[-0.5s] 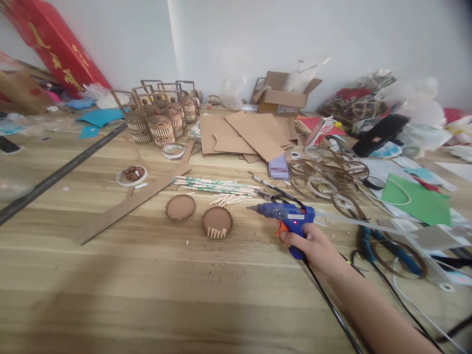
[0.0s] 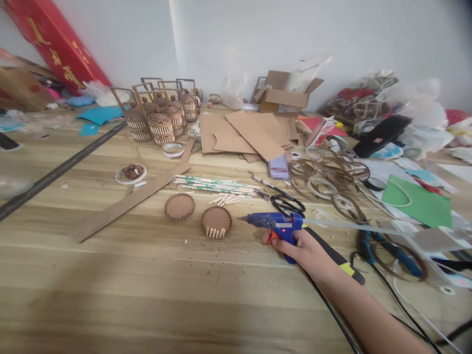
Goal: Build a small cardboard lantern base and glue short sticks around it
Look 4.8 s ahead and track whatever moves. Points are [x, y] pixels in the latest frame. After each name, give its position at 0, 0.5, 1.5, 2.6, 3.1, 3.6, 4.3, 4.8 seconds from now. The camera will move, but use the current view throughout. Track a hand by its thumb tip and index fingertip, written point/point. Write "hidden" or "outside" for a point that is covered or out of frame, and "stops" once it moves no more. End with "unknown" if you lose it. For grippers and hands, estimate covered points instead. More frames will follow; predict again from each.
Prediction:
blue hot glue gun: [279, 224] [272, 233] [263, 238] [261, 237] [261, 236] [265, 236] [259, 243] [259, 243]
right hand: [268, 239]/[266, 240] [258, 245]/[254, 243] [256, 248]/[255, 250] [254, 247]/[258, 254] [254, 249]/[257, 255] [267, 242]/[269, 266] [237, 206]/[234, 206] [243, 206]/[235, 204]

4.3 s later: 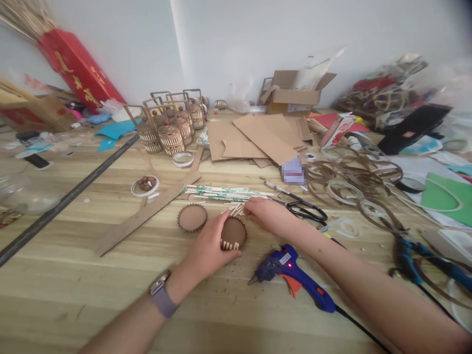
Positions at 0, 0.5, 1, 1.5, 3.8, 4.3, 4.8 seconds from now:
blue hot glue gun: [282, 263] [282, 263] [282, 263] [282, 263] [303, 245] [289, 250] [285, 258]
short wooden stick: hidden [248, 213] [243, 244] [242, 244] [239, 247] stops
left hand: [234, 250]/[231, 211] [235, 252]/[231, 211] [237, 251]/[233, 211] [236, 251]/[233, 211] [223, 271]/[202, 223] [235, 248]/[233, 209] [233, 250]/[232, 209]
right hand: [250, 215]/[246, 215] [256, 216]/[247, 213] [247, 244]/[244, 244] [246, 245]/[244, 248] [290, 259]/[290, 249] [277, 260]/[273, 254] [275, 265]/[282, 270]

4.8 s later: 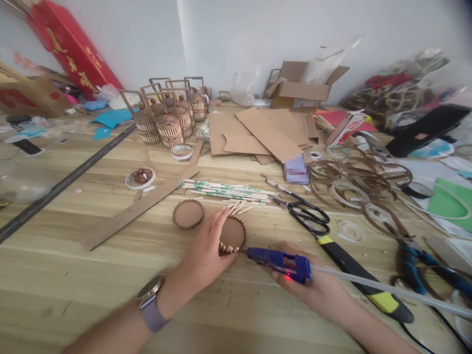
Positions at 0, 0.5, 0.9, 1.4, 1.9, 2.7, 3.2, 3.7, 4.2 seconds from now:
blue hot glue gun: [285, 263] [284, 265] [283, 266] [283, 266] [282, 266] [288, 263] [280, 273] [278, 276] [278, 276]
right hand: [273, 268]/[280, 273] [272, 268]/[277, 275] [270, 268]/[280, 278] [270, 268]/[279, 278] [270, 269]/[276, 277] [272, 263]/[282, 273] [280, 272]/[297, 288] [248, 213]/[243, 214] [252, 233]/[247, 234]

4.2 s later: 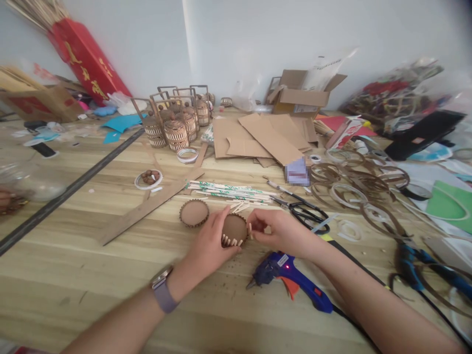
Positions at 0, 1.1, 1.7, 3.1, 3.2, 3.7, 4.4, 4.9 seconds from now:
blue hot glue gun: [280, 265] [280, 265] [280, 265] [297, 218] [288, 225] [283, 248] [278, 252] [278, 252]
short wooden stick: [250, 228] [243, 240] [242, 240] [237, 238] stops
right hand: [254, 231]/[250, 231] [244, 243]/[247, 249] [245, 242]/[245, 245] [284, 239]/[286, 237] [277, 240]/[276, 241] [272, 257]/[268, 253] stops

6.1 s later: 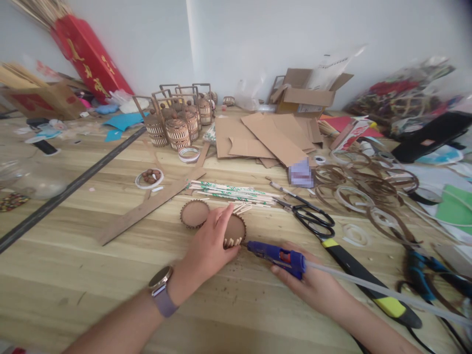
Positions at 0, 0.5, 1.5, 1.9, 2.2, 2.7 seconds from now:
blue hot glue gun: [280, 258] [299, 233] [308, 245] stops
short wooden stick: hidden hidden hidden [244, 203] [248, 231] [243, 239]
right hand: [272, 265]/[270, 260] [293, 235]/[292, 252] [248, 211]/[245, 214] [250, 208]/[249, 209] [252, 231]/[249, 231] [248, 242]/[243, 243]

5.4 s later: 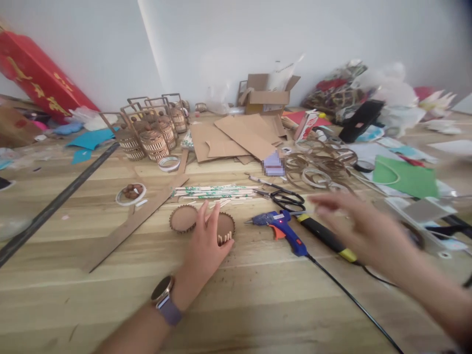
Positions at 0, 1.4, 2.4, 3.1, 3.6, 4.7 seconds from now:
blue hot glue gun: [276, 220] [276, 220] [269, 224] [266, 234] hidden [263, 236]

